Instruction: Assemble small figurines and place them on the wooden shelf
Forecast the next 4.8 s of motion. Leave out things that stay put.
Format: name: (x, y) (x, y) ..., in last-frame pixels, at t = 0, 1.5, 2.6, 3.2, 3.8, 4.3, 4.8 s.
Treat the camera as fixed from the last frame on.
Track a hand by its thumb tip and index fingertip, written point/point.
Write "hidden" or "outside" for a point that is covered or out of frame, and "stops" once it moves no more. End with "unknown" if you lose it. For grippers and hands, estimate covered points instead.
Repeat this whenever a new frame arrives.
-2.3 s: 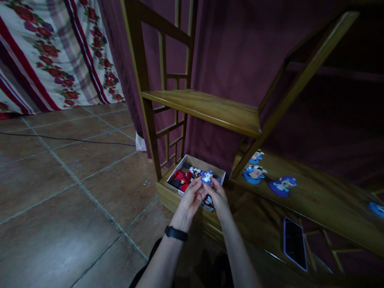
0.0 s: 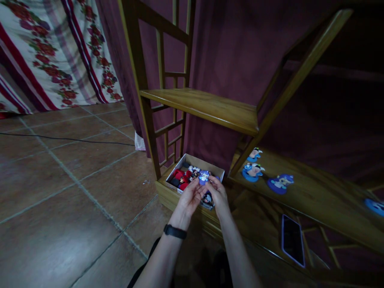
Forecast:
white cartoon figurine with purple base: (204, 178) (208, 178) (206, 178) (202, 178) (202, 179) (202, 178) (203, 195)
left hand: (199, 180)/(201, 178) (203, 183)/(203, 177) (200, 182)/(200, 178) (198, 181)/(200, 179) (199, 181)/(197, 180) (202, 184)/(198, 181) (202, 206)/(197, 200)
right hand: (207, 182)/(207, 176) (209, 180)/(208, 176) (205, 183)/(207, 174) (202, 186)/(206, 175) (202, 185)/(205, 181) (203, 185)/(206, 181) (204, 207)/(207, 201)

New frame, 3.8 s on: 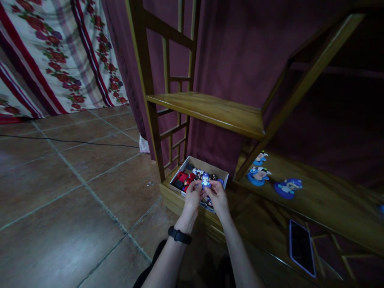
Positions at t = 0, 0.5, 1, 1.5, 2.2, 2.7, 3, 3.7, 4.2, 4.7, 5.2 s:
white cartoon figurine with purple base: (206, 182) (206, 181) (208, 199) (212, 245) (210, 246) (210, 248) (217, 249) (211, 242) (215, 241) (214, 238) (213, 239)
left hand: (203, 184)/(201, 182) (206, 187)/(203, 184) (207, 210)/(202, 203) (212, 260)/(205, 249) (210, 259)/(204, 251) (212, 257)/(204, 249) (218, 259)/(211, 250) (214, 256)/(206, 243) (214, 253)/(209, 241) (212, 250)/(210, 236) (209, 248)/(205, 237)
right hand: (206, 188)/(209, 184) (208, 188)/(210, 184) (208, 211)/(211, 205) (215, 263)/(216, 248) (216, 264)/(216, 250) (216, 265)/(216, 250) (226, 263)/(223, 252) (217, 256)/(215, 242) (217, 258)/(215, 236) (215, 253)/(215, 233) (215, 255)/(215, 235)

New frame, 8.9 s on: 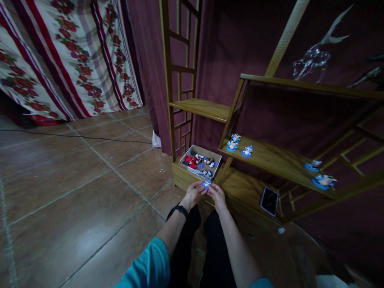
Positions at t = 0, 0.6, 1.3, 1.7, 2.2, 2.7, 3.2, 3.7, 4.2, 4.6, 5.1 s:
left hand: (204, 187)/(203, 183) (204, 186)/(204, 183) (205, 187)/(205, 184) (207, 188)/(204, 184) (206, 188)/(204, 183) (202, 183)/(205, 184) (197, 183)/(200, 183) (201, 184)/(200, 182) (206, 189)/(202, 182) (207, 191)/(204, 182) (205, 188)/(204, 180)

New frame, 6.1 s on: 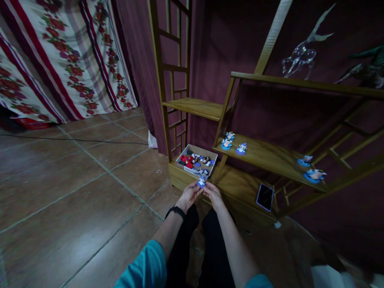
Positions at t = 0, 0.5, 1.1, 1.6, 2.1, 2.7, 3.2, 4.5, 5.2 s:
white cartoon figurine with purple base: (202, 182) (203, 182) (204, 182) (205, 182) (204, 183) (203, 182) (203, 183) (206, 183) (224, 185)
right hand: (204, 188)/(205, 182) (205, 187)/(205, 183) (203, 188)/(203, 183) (203, 188)/(203, 183) (202, 189)/(203, 183) (202, 188)/(205, 185) (202, 189)/(203, 184) (202, 188)/(204, 183) (219, 190)/(222, 182)

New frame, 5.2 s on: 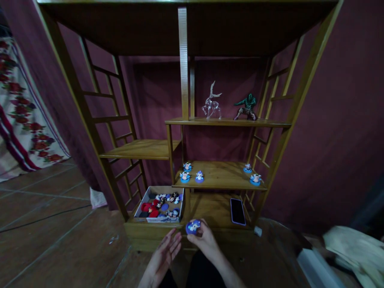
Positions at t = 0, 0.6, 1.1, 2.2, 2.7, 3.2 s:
white cartoon figurine with purple base: (193, 227) (215, 166) (201, 165) (200, 167) stops
right hand: (189, 236)/(191, 224) (211, 172)/(212, 167) (200, 171)/(201, 168) stops

